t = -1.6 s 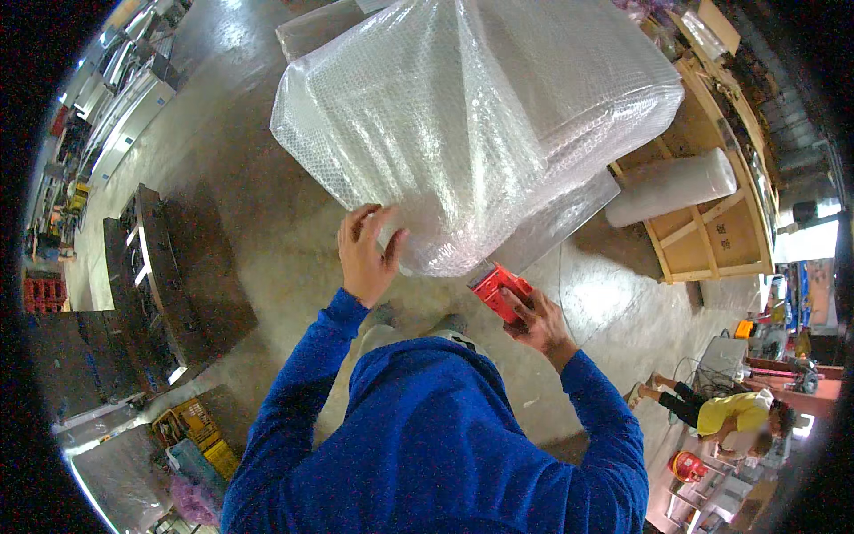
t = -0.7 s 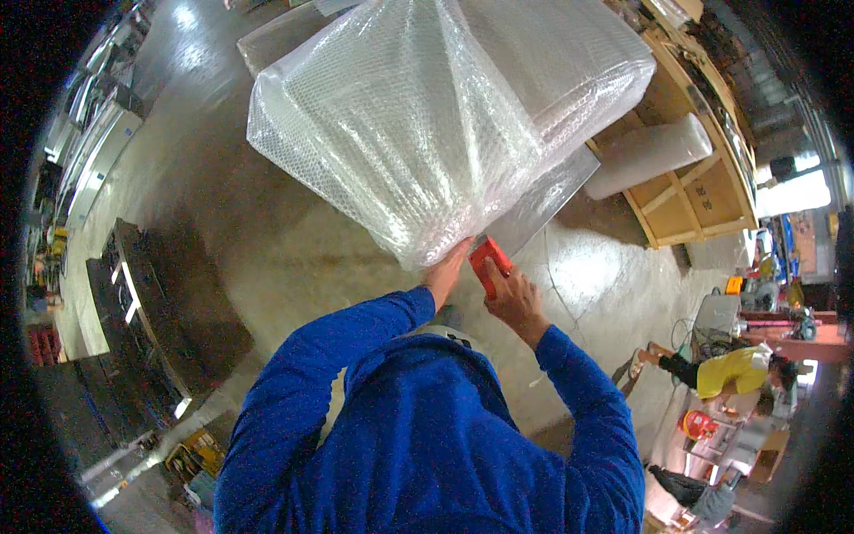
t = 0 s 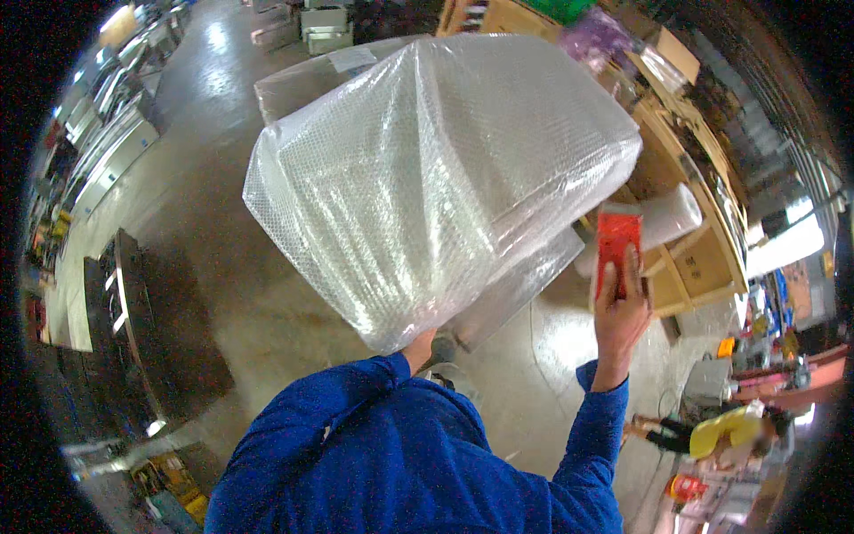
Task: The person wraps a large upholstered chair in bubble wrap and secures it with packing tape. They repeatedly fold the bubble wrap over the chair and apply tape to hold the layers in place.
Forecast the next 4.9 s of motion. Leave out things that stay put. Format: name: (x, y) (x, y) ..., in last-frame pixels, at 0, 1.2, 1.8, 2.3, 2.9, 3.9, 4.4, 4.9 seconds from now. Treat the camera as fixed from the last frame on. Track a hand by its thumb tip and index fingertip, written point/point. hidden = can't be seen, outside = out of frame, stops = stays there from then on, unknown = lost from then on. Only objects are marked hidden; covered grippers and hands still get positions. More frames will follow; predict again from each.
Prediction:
red tape dispenser with tape roll: (618, 247) (580, 110) (580, 110) (580, 110) (563, 102) (565, 320) (526, 340) (550, 277)
large bubble wrap sheet: (443, 180) (459, 162) (458, 157) (461, 156) (454, 160) (454, 172) stops
left hand: (430, 345)/(433, 327) (444, 269)/(422, 233) (490, 257)/(491, 216) (503, 253)/(504, 223) (518, 249)/(520, 227) (495, 297)/(511, 292) (482, 308)/(489, 312) (449, 184)/(445, 179)
right hand: (610, 266)/(629, 244) (511, 184)/(497, 161) (502, 244)/(489, 210) (538, 259)/(519, 225) (571, 123)/(585, 90) (574, 354)/(578, 308) (539, 373)/(537, 335) (564, 315)/(556, 269)

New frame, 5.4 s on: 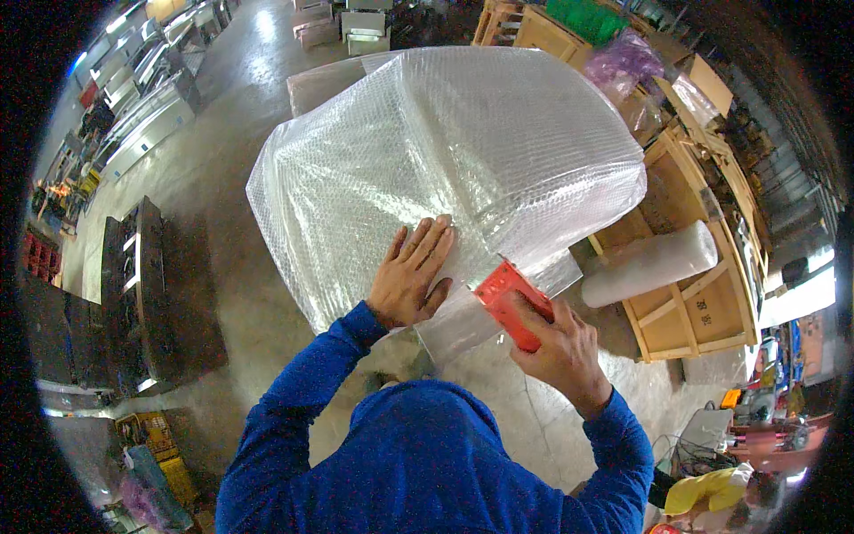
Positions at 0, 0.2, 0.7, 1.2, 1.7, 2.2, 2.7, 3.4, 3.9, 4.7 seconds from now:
red tape dispenser with tape roll: (512, 302) (527, 312) (560, 318) (499, 347) (439, 378) (435, 367) (439, 335) (458, 335) (456, 402) (579, 377)
left hand: (449, 285)/(449, 232) (454, 285)/(452, 233) (463, 291)/(486, 254) (467, 333)/(483, 305) (406, 351)/(413, 354) (410, 334)/(409, 333) (388, 270)/(380, 269) (420, 328)/(443, 303) (424, 333)/(435, 311) (685, 453)/(661, 507)
right hand: (522, 344)/(515, 296) (534, 351)/(529, 304) (515, 333)/(518, 326) (493, 381)/(504, 338) (454, 414)/(447, 375) (449, 405)/(442, 369) (439, 375)/(444, 332) (459, 364)/(462, 328) (452, 423)/(461, 407) (565, 398)/(595, 372)

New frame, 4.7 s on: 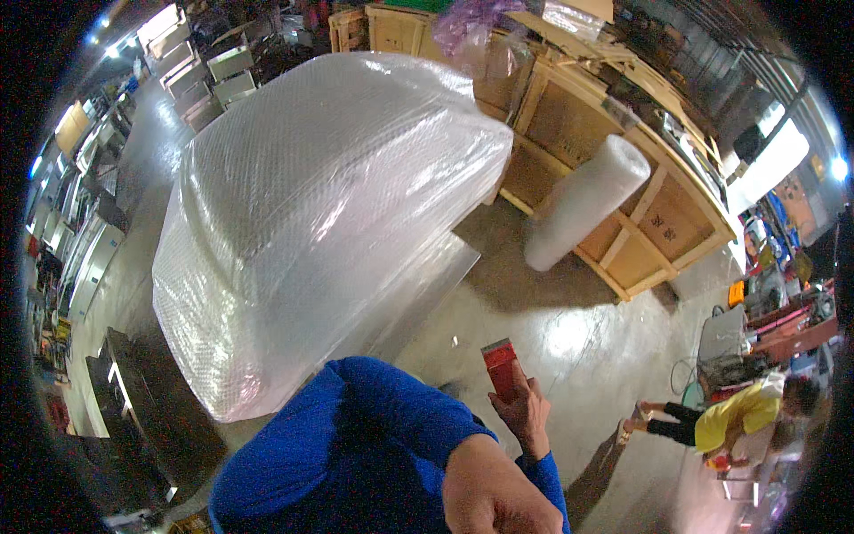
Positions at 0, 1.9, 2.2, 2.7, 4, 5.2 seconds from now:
red tape dispenser with tape roll: (503, 371) (322, 114) stops
large bubble wrap sheet: (314, 220) (346, 176) (337, 179) (335, 187) (341, 181) (341, 175)
left hand: outside (420, 131)/(406, 100) (386, 130)/(379, 101) (367, 145)/(376, 132) (373, 156)/(378, 140) (489, 200)/(482, 173)
right hand: (491, 400)/(518, 362) (506, 66)/(498, 76) (503, 103)/(494, 108) (498, 153)/(511, 165) (500, 170)/(499, 174) (511, 145)/(513, 148)

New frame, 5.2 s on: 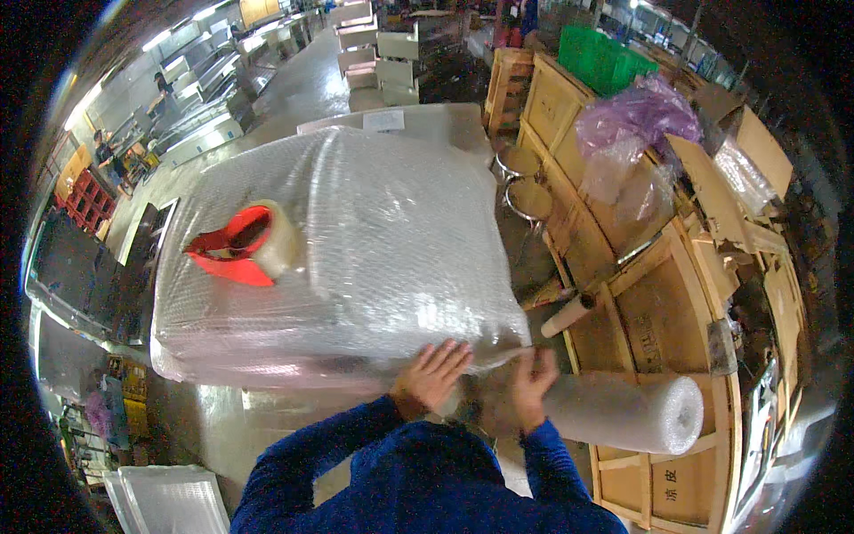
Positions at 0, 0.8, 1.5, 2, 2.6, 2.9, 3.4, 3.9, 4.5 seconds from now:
red tape dispenser with tape roll: (244, 246) (231, 243) (516, 359) (471, 366) (459, 367) (462, 390) (549, 428) (535, 426) (537, 424)
large bubble wrap sheet: (340, 260) (340, 262) (338, 271) (379, 271) (379, 271) (379, 271) (379, 271) (379, 268) (408, 280)
left hand: (453, 388)/(467, 357) (477, 383)/(490, 355) (450, 385)/(465, 358) (485, 341)/(482, 340) (458, 341)/(452, 346) (465, 356)/(458, 357) (492, 344)/(510, 318) (490, 328)/(477, 314) (495, 337)/(496, 332)
right hand: (523, 348)/(529, 349) (228, 276)/(198, 242) (491, 378)/(547, 352) (449, 394)/(481, 368) (444, 400)/(465, 379) (447, 425)/(466, 402) (522, 440)/(573, 429) (513, 441)/(562, 426) (518, 438)/(561, 420)

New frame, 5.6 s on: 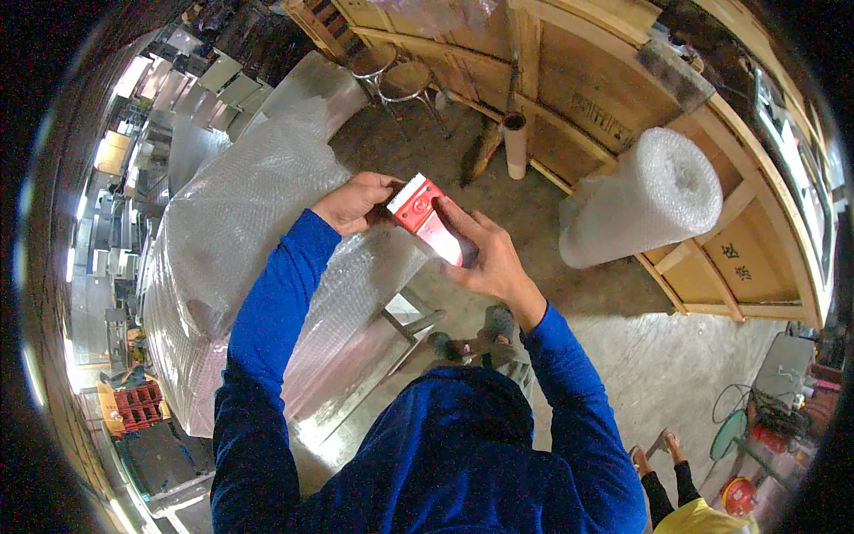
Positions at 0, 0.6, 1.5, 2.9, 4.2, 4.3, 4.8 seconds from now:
red tape dispenser with tape roll: (430, 220) (439, 269) (516, 347) (455, 320) (458, 313) (462, 308) (467, 305)
large bubble wrap sheet: (260, 254) (260, 254) (260, 254) (266, 262) (276, 261) stops
left hand: (402, 191)/(415, 192) (367, 166)/(360, 166) (470, 289)/(473, 303) (385, 198)/(378, 187) (436, 269)/(443, 281) stops
right hand: (446, 261)/(443, 198) (447, 261)/(433, 239) (528, 388)/(526, 333) (472, 337)/(462, 303) (458, 354)/(466, 302) (460, 350)/(470, 298) (475, 340)/(477, 292)

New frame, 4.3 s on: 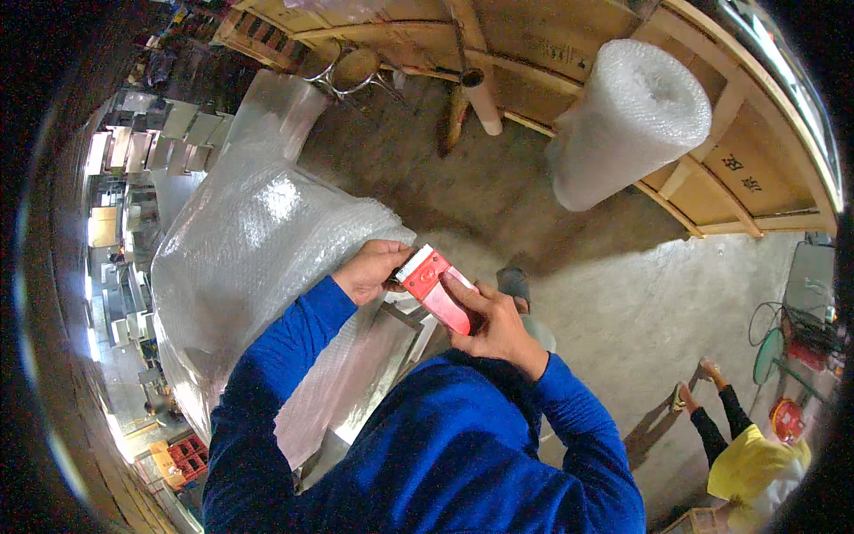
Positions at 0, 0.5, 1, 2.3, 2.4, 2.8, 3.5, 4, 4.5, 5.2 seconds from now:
red tape dispenser with tape roll: (439, 288) (452, 279) (426, 251) (423, 314) (399, 338) (382, 352) (337, 380) (337, 380) (337, 380) hidden
large bubble wrap sheet: (260, 267) (260, 267) (260, 267) (260, 267) (260, 267) (260, 267) (271, 283) (266, 292) (265, 291) (273, 295)
left hand: (414, 250)/(423, 258) (418, 252)/(421, 258) (335, 212)/(337, 201) (408, 372)/(409, 343) (407, 392)/(406, 365) (351, 414)/(336, 396) (203, 343)/(177, 312) (199, 376)/(194, 356) (226, 391)/(218, 373) (368, 309)/(346, 276)
right hand: (453, 332)/(449, 275) (468, 317)/(456, 267) (423, 235)/(412, 240) (451, 335)/(431, 306) (431, 351)/(406, 330) (413, 363)/(402, 365) (347, 229)/(323, 222) (337, 224)/(301, 224) (375, 281)/(348, 280) (403, 285)/(381, 262)

